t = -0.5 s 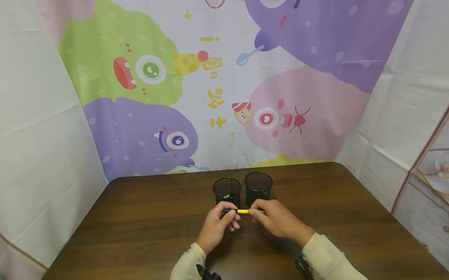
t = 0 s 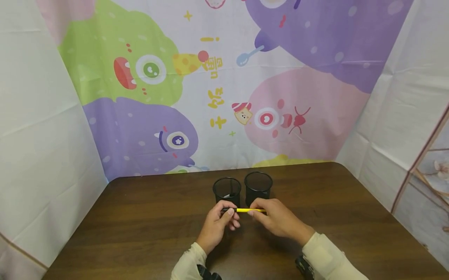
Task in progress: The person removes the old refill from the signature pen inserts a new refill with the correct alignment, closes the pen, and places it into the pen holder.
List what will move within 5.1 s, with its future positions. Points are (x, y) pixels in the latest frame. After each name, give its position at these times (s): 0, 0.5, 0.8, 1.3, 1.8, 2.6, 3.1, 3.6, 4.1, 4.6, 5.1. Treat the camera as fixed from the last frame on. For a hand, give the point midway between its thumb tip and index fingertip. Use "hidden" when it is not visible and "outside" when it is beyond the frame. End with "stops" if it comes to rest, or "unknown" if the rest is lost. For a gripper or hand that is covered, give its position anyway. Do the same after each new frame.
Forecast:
yellow and black pen: (241, 210) (241, 210) (241, 210) (241, 211) (241, 212) (231, 211) (210, 199) (209, 191) (212, 188) (215, 189) (218, 192)
small dark pen tip cap: hidden (260, 211) hidden hidden hidden (250, 212) (258, 208) (260, 209) (260, 208) (261, 206) (264, 202)
left hand: (233, 205) (232, 205) (232, 205) (233, 205) (233, 206) (225, 206) (204, 194) (203, 186) (206, 185) (212, 185) (214, 186)
right hand: (247, 209) (247, 210) (247, 210) (247, 210) (246, 212) (250, 210) (251, 208) (254, 207) (254, 206) (255, 204) (258, 201)

